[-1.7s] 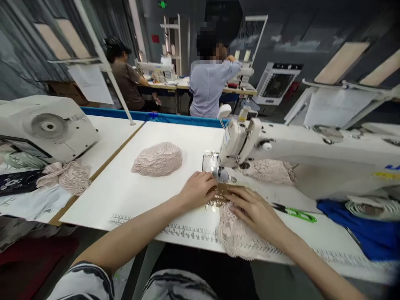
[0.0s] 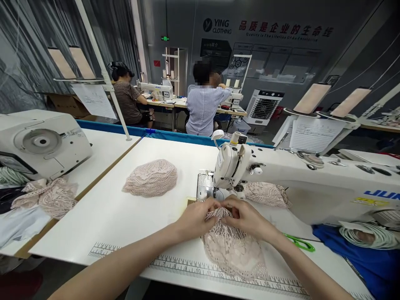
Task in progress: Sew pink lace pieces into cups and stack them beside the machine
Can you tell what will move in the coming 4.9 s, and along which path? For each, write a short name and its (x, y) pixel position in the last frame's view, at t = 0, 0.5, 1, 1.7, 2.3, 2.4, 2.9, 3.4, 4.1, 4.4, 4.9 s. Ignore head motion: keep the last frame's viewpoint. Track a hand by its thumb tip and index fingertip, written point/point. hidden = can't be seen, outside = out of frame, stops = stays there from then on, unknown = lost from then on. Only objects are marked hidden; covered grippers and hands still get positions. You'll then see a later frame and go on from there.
pink lace cup piece: (231, 246) (224, 243) (225, 237) (223, 233) (225, 230) (224, 230) (225, 239) (227, 236) (226, 232) stops
left hand: (215, 218)/(219, 208) (217, 219)/(216, 206) (221, 211)/(217, 202) (212, 206)/(213, 205) (218, 206)/(215, 208) (218, 207)/(216, 207) (220, 213)/(218, 218) (214, 209)/(217, 208) (216, 213)/(221, 206) (218, 215)/(221, 205) (218, 213)/(219, 202)
right hand: (222, 217)/(218, 209) (218, 217)/(222, 217) (222, 209)/(223, 211) (224, 207)/(220, 206) (224, 210)/(221, 206) (224, 211)/(222, 209) (224, 216)/(222, 218) (216, 205)/(214, 205) (225, 206)/(220, 203) (222, 209)/(219, 200) (221, 208)/(221, 203)

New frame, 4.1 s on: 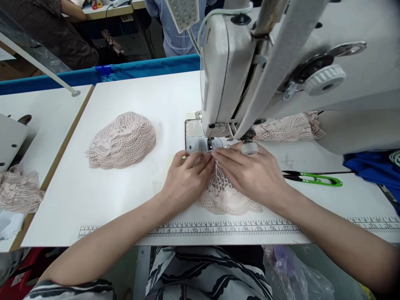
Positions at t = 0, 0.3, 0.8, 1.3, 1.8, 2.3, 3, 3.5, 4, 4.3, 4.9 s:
pink lace cup piece: (225, 191) (224, 190) (225, 185) (225, 184) (224, 180) (224, 181) (218, 166) (219, 153) (219, 157) (215, 164) (214, 160)
left hand: (212, 170)/(219, 160) (215, 172)/(219, 158) (214, 170)/(215, 155) (214, 169)/(215, 156) (214, 167)/(214, 154) (213, 167)/(214, 156) (202, 170)/(203, 178) (202, 156)/(203, 158) (209, 165)/(200, 176) (205, 173)/(207, 172) (205, 174)/(215, 165)
right hand: (224, 160)/(216, 155) (220, 163)/(215, 152) (219, 161)/(219, 153) (220, 160)/(219, 149) (220, 158)/(218, 146) (224, 158)/(219, 151) (229, 170)/(230, 178) (237, 153)/(224, 151) (235, 157)/(220, 153) (230, 172)/(221, 171) (229, 169)/(220, 171)

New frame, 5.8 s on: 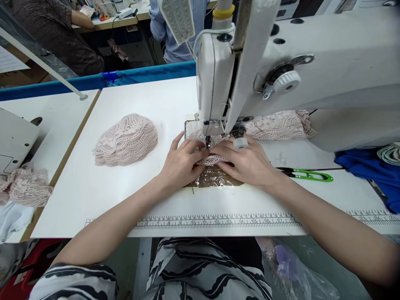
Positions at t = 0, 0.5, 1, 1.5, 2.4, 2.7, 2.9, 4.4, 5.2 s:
pink lace cup piece: (211, 150) (212, 147) (212, 146) (213, 145) (210, 151) (210, 147) (209, 145) (207, 136) (205, 136)
left hand: (202, 159)/(210, 154) (202, 149)/(207, 153) (204, 153)/(209, 151) (210, 151)/(210, 156) (204, 168)/(213, 162) (204, 165)/(214, 159) (203, 161)/(214, 156) (208, 163)/(212, 152) (208, 161)/(212, 151)
right hand: (219, 156)/(212, 149) (219, 149)/(213, 148) (222, 145)/(214, 144) (221, 145)/(214, 144) (222, 164)/(214, 168) (221, 161)/(214, 165) (221, 157)/(213, 160) (217, 155)/(213, 149) (217, 152)/(215, 151)

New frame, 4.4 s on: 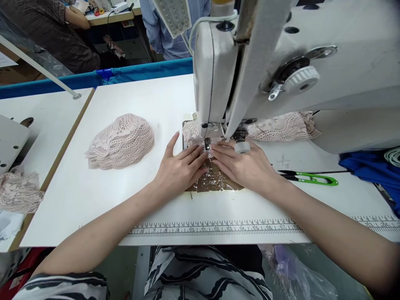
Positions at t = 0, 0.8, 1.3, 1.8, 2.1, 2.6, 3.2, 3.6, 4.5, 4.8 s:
pink lace cup piece: (205, 138) (203, 138) (203, 135) (198, 164) (205, 175) (210, 173) (210, 170) (212, 167) (211, 165) (210, 162)
left hand: (207, 167)/(211, 155) (207, 165)/(211, 154) (201, 157)/(204, 143) (197, 158)/(198, 158) (200, 161)/(208, 156) (208, 170)/(211, 157) (208, 169)/(211, 155) (213, 189)/(211, 172) (202, 173)/(209, 162) (200, 167)/(207, 157)
right hand: (216, 158)/(212, 151) (216, 155)/(214, 153) (216, 154)/(213, 148) (220, 164)/(209, 167) (219, 166)/(209, 163) (217, 160)/(217, 155) (218, 159)/(217, 152) (219, 161)/(215, 158) (228, 164)/(213, 169) (227, 162)/(212, 165)

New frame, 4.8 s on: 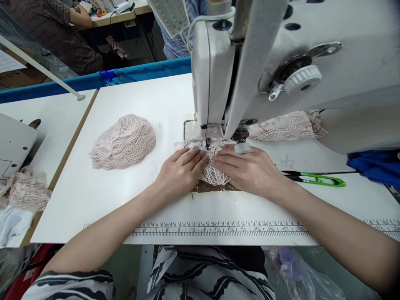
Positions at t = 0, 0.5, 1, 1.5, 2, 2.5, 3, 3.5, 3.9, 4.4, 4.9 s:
pink lace cup piece: (211, 163) (210, 158) (208, 151) (205, 143) (201, 137) (201, 135) (199, 132) (199, 134) (201, 194) (206, 196) (206, 195)
left hand: (201, 167)/(208, 157) (200, 171)/(212, 160) (201, 168)/(209, 160) (206, 172)/(211, 164) (208, 168)/(209, 156) (207, 167)/(207, 153) (207, 162)/(206, 147) (202, 160)/(199, 147) (210, 182)/(207, 180) (196, 161)/(197, 163) (200, 164)/(200, 168)
right hand: (229, 162)/(214, 165) (222, 164)/(212, 163) (220, 164)/(210, 163) (220, 164)/(212, 163) (216, 160)/(212, 155) (215, 160)/(212, 153) (216, 158)/(216, 149) (223, 154)/(217, 149) (216, 179)/(211, 188) (217, 167)/(211, 161) (216, 169)/(211, 166)

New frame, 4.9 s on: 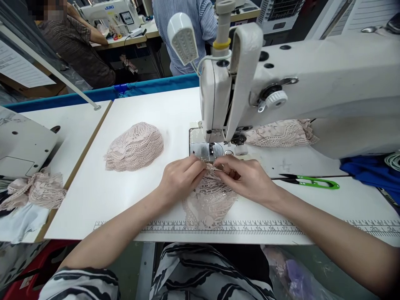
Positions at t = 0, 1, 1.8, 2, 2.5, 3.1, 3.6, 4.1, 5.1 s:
pink lace cup piece: (211, 193) (216, 201) (238, 204) (237, 201) (234, 186) (234, 184) (232, 181) (232, 175) (226, 158)
left hand: (205, 166)/(205, 169) (211, 175)/(211, 178) (216, 182)/(217, 176) (216, 180)/(218, 174) (214, 175)/(216, 164) (214, 171)/(216, 160) (214, 168)/(215, 158) (209, 168)/(216, 158) (210, 164)/(214, 163)
right hand: (219, 170)/(214, 167) (223, 178)/(220, 184) (220, 161)/(219, 160) (228, 153)/(233, 158) (219, 166)/(219, 156) (219, 164)/(218, 159) (220, 161)/(218, 153) (222, 176)/(220, 170) (226, 165)/(219, 166)

